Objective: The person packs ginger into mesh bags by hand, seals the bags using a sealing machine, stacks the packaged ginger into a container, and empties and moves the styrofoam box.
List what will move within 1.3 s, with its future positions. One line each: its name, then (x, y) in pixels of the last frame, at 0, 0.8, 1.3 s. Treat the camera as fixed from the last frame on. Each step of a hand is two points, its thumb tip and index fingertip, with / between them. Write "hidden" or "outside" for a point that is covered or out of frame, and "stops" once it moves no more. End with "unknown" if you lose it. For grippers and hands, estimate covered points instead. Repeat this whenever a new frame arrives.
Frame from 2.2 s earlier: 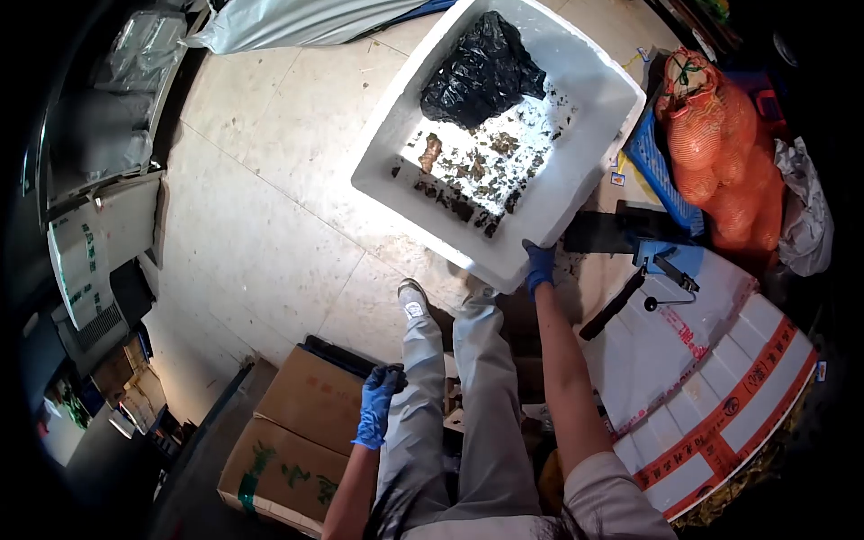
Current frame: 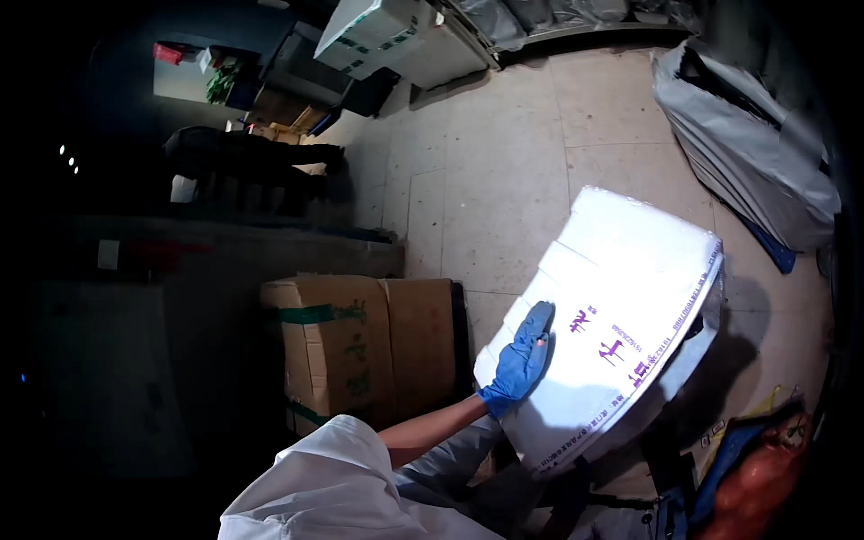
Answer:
white styrofoam box: (607, 331) (599, 326) (602, 348)
left hand: (542, 345)/(545, 315) (495, 347)/(493, 323) (495, 354)/(499, 332)
right hand: (570, 458)/(568, 448) (580, 428)/(569, 421) (563, 452)/(558, 446)

